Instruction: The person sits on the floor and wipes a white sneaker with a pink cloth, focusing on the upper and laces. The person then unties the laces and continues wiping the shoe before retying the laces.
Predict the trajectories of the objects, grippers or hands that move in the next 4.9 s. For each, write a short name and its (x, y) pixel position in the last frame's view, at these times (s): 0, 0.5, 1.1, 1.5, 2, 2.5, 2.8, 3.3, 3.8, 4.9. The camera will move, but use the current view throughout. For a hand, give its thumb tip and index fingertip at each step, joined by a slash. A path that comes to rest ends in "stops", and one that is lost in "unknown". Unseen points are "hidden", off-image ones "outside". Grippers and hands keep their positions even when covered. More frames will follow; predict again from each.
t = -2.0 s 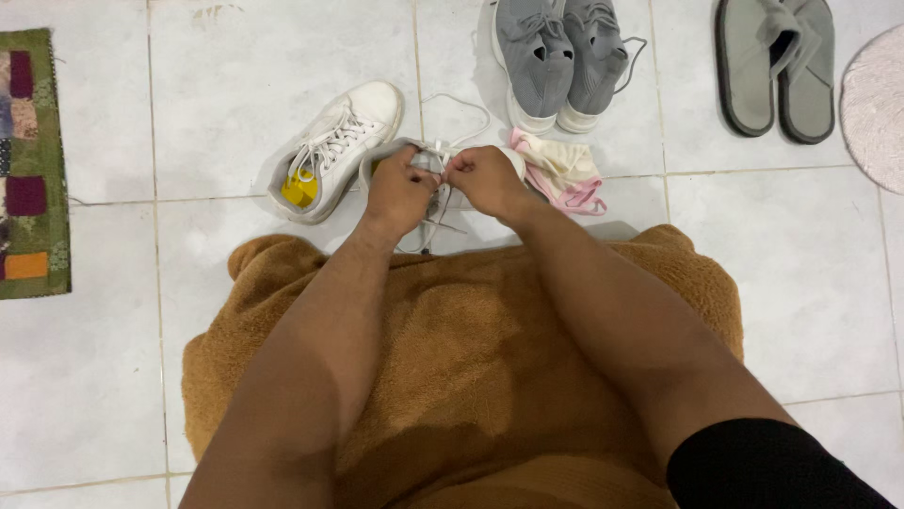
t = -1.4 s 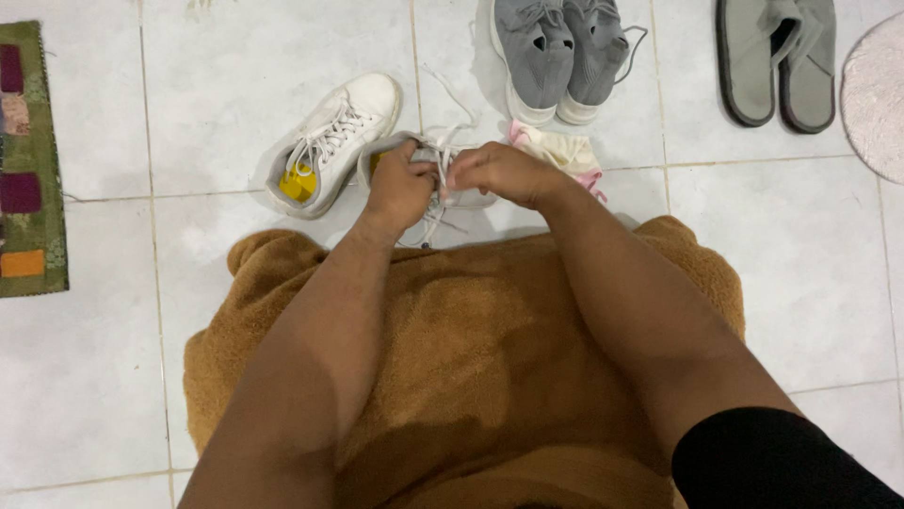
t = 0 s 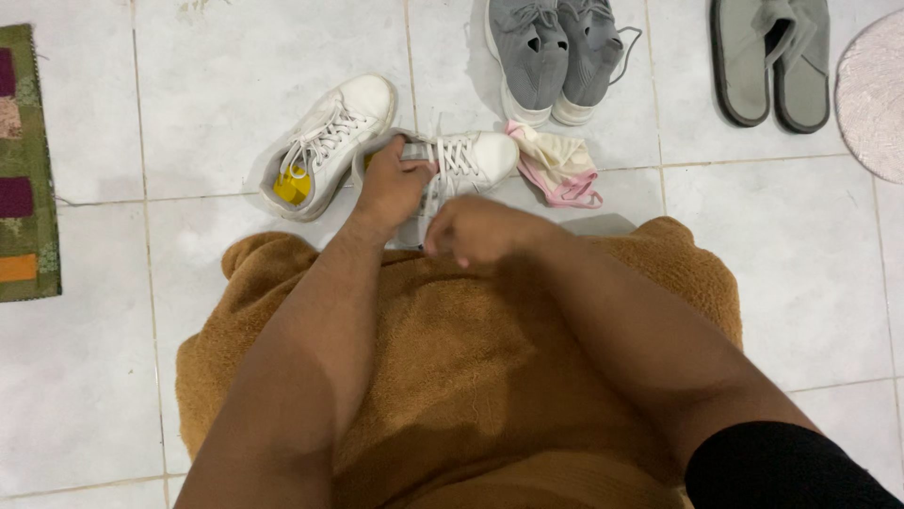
white sneaker with yellow insole: (441, 160) (440, 160) (437, 197) (439, 178) (437, 177) (434, 176) (433, 177) (433, 192) (437, 193) (434, 161)
pink and cream cloth: (557, 165) (557, 165) (557, 165) (557, 165) (557, 165) (557, 165) (557, 165) (537, 151) (473, 124) (465, 156)
left hand: (429, 170)/(420, 146) (429, 187)/(399, 137) (415, 196)/(442, 147) (415, 166)/(414, 157) (426, 199)/(411, 194) (354, 197)/(348, 194) (422, 204)/(389, 194) (415, 171)/(411, 180) (418, 181)/(414, 175) (417, 158)/(412, 164)
right hand: (441, 247)/(433, 255) (469, 179)/(457, 168) (449, 193)/(445, 197) (462, 139)/(459, 147) (449, 173)/(443, 143) (467, 159)/(466, 157) (448, 178)/(444, 167) (532, 169)/(566, 131) (486, 131)/(480, 118) (481, 141)/(490, 127)

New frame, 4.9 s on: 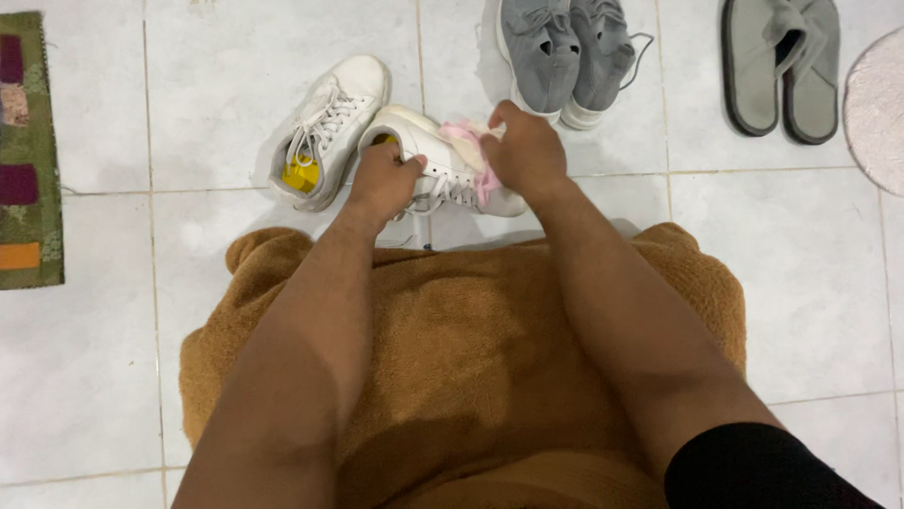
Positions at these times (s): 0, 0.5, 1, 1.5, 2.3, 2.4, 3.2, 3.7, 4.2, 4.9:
white sneaker with yellow insole: (441, 161) (438, 169) (431, 172) (444, 171) (450, 167) (447, 168) (449, 166) (447, 161) (453, 160) (456, 143)
pink and cream cloth: (476, 158) (459, 166) (415, 142) (456, 167) (476, 144) (434, 115) (488, 164) (455, 180) (441, 114) (483, 127)
left hand: (423, 158)/(418, 163) (399, 145)/(412, 164) (405, 153)/(410, 159) (400, 151)/(400, 144) (403, 147)/(401, 137) (407, 150)/(410, 134) (413, 145)/(406, 132) (409, 121)/(430, 140) (432, 123)/(431, 123) (435, 135)/(419, 107)
right hand: (488, 143)/(498, 130) (477, 177)/(454, 159) (438, 155)/(418, 139) (491, 172)/(470, 168) (487, 128)/(461, 118) (448, 125)/(418, 107) (518, 172)/(489, 152) (495, 203)/(462, 187) (478, 157)/(442, 122) (496, 124)/(462, 95)

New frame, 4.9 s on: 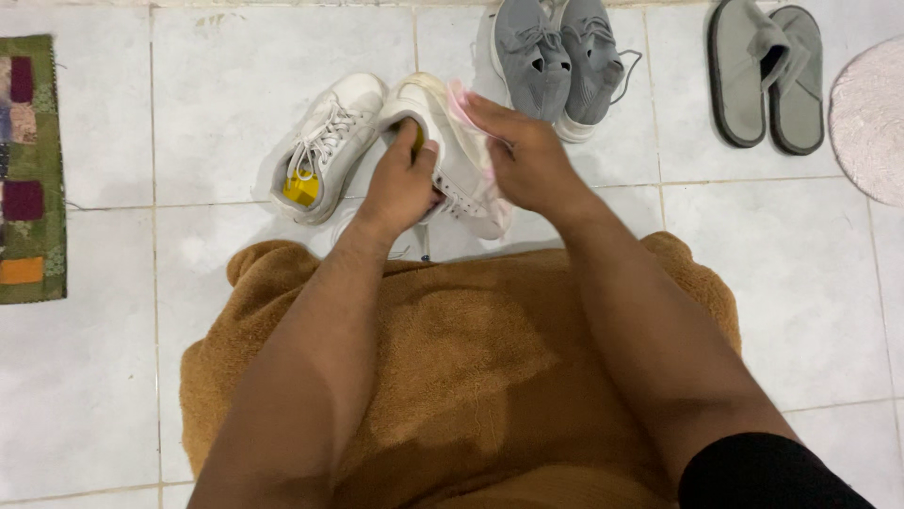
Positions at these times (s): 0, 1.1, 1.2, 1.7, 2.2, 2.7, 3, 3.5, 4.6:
white sneaker with yellow insole: (452, 156) (441, 151) (443, 151) (438, 147) (445, 152) (438, 154) (442, 151) (446, 182) (427, 207)
pink and cream cloth: (477, 144) (456, 178) (469, 188) (439, 152) (477, 149) (478, 183) (469, 159) (480, 196) (454, 203)
left hand: (431, 148)/(415, 120) (407, 137)/(398, 119) (411, 133)/(404, 114) (414, 139)/(411, 113) (421, 138)/(412, 114) (419, 141)/(389, 117) (443, 200)/(398, 115) (438, 191)/(424, 100) (420, 176)/(408, 189)
right hand: (492, 137)/(458, 110) (495, 204)/(451, 183) (505, 204)/(466, 188) (460, 215)/(427, 160) (494, 147)/(457, 104) (513, 214)/(475, 174) (497, 188)/(455, 141) (508, 202)/(466, 165) (473, 210)/(435, 199)

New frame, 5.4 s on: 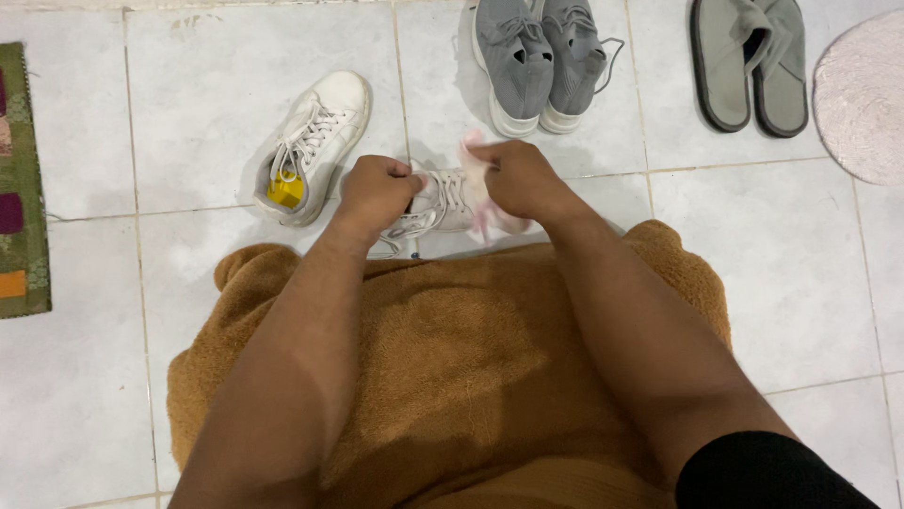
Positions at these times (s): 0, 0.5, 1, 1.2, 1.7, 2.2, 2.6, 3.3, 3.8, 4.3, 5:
white sneaker with yellow insole: (438, 199) (426, 200) (423, 196) (424, 195) (436, 188) (428, 188) (427, 187) (430, 184) (428, 183) (430, 184) (433, 188)
pink and cream cloth: (477, 187) (443, 196) (433, 203) (442, 208) (471, 184) (445, 178) (443, 185) (456, 203) (449, 183) (452, 172) (452, 187)
left hand: (424, 180)/(411, 178) (417, 194)/(417, 177) (422, 190)/(417, 176) (423, 188)/(418, 178) (421, 216)/(417, 173) (424, 214)/(416, 180) (426, 214)/(418, 177) (439, 214)/(412, 160) (442, 210)/(414, 159) (445, 211)/(414, 156) (444, 211)/(414, 166)
right hand: (495, 180)/(467, 157) (464, 215)/(440, 173) (463, 210)/(444, 162) (446, 196)/(431, 156) (483, 160)/(471, 123) (459, 180)/(447, 143) (451, 177)/(435, 133) (452, 167)/(439, 155) (453, 163)/(441, 150) (457, 154)/(447, 136) (463, 161)/(449, 150)

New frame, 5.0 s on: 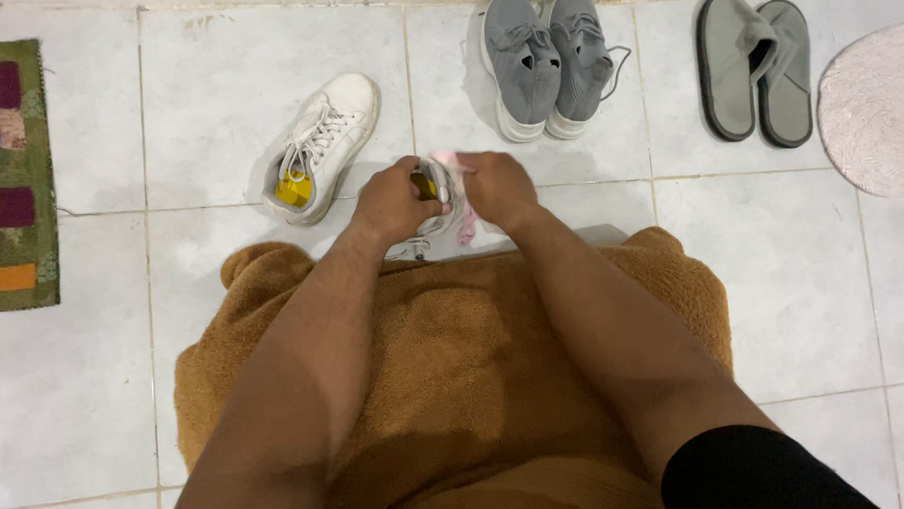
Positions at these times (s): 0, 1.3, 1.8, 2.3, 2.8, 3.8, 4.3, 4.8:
white sneaker with yellow insole: (438, 192) (429, 202) (431, 195) (429, 198) (428, 208) (439, 195) (437, 187) (425, 135)
pink and cream cloth: (456, 191) (473, 174) (399, 241) (504, 140) (480, 189) (526, 203) (475, 163) (480, 111)
left hand: (448, 215)/(419, 170) (408, 156)/(385, 152) (399, 161)/(398, 167) (404, 155)/(403, 166) (424, 205)/(407, 155) (393, 181)/(415, 132) (403, 171)/(404, 125) (394, 157)/(396, 128)
right hand: (467, 166)/(454, 155) (478, 155)/(469, 141) (413, 255)/(400, 256) (508, 125)/(506, 113) (469, 200)/(472, 171) (495, 195)/(506, 194) (503, 170)/(479, 170) (504, 124)/(483, 119)

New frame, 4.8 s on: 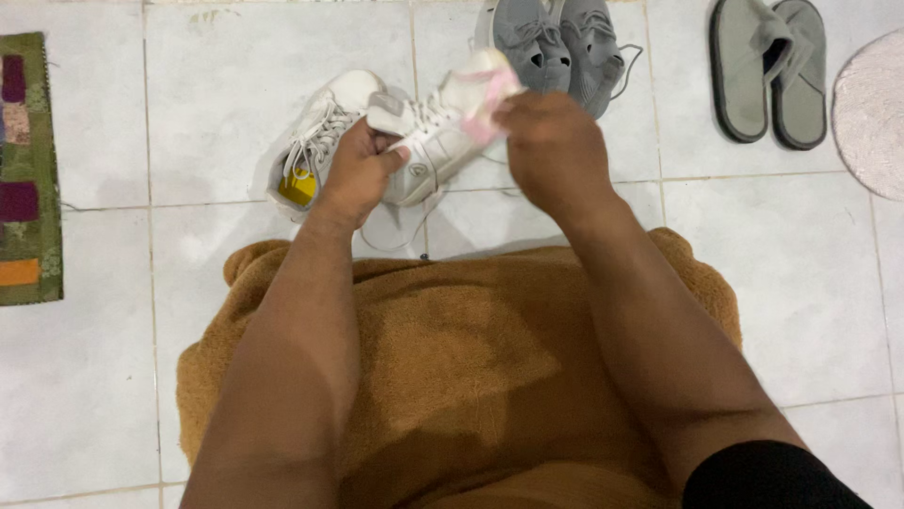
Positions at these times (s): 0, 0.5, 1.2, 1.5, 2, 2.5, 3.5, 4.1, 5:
white sneaker with yellow insole: (436, 133) (430, 136) (407, 202) (419, 205) (420, 225) (432, 241) (426, 223) (441, 212) (443, 219)
pink and cream cloth: (493, 109) (487, 159) (442, 180) (447, 181) (418, 245) (412, 253) (467, 172) (473, 152) (506, 228)
left hand: (405, 155)/(407, 126) (399, 143)/(409, 139) (389, 159)/(408, 161) (399, 158)/(414, 163) (417, 183)/(403, 173) (435, 184)/(425, 181) (431, 170)/(440, 164) (431, 166)/(433, 155) (437, 201)/(430, 193)
right hand: (517, 122)/(495, 117) (492, 140)/(482, 107) (452, 205)/(425, 179) (454, 181)/(423, 176) (465, 234)/(423, 249) (443, 247)/(411, 258) (456, 175)/(455, 150) (469, 153)/(454, 141) (476, 220)/(474, 202)

